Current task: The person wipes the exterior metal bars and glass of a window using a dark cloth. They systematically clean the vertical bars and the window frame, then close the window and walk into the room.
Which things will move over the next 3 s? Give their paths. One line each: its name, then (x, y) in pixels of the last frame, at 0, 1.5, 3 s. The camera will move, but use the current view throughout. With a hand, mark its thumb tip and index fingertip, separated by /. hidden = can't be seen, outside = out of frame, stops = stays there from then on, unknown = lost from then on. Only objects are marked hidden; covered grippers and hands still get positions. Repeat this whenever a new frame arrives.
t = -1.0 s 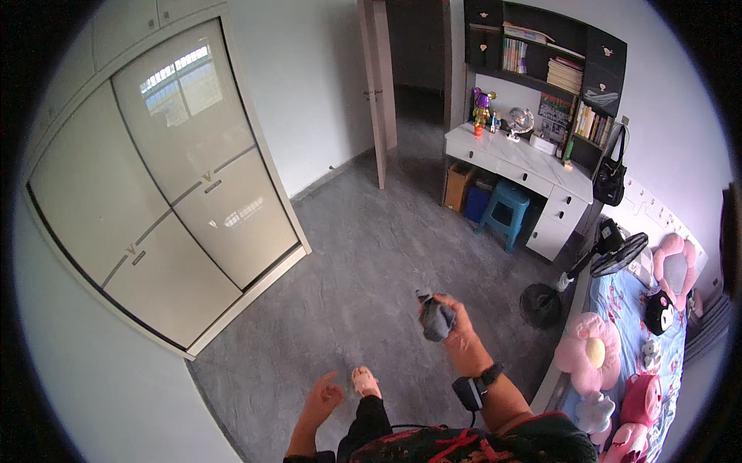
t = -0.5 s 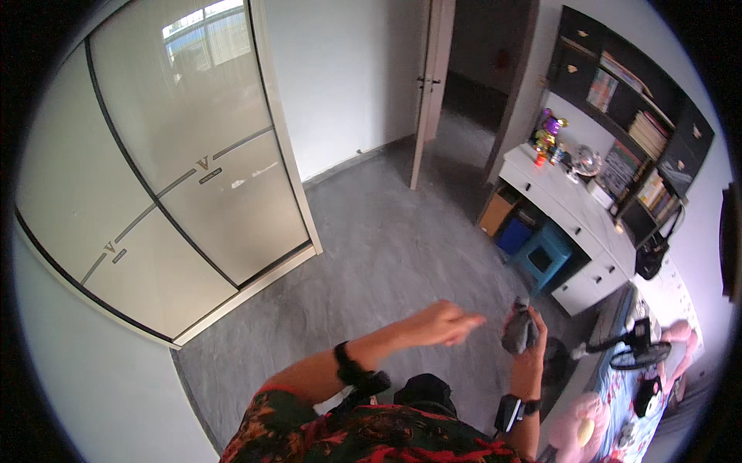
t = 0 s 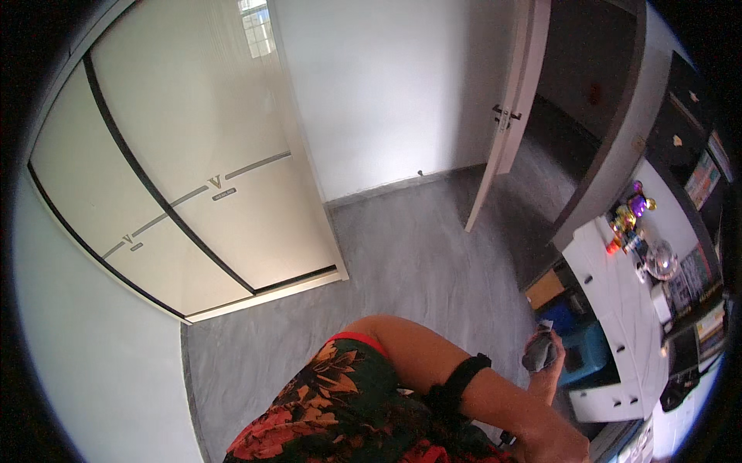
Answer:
dark gray cloth: (538, 351) (571, 135) (581, 134)
left hand: outside (591, 119)/(597, 121) (516, 145)/(516, 149)
right hand: (556, 333)/(545, 327) (573, 137)/(571, 135) (586, 130)/(583, 130)

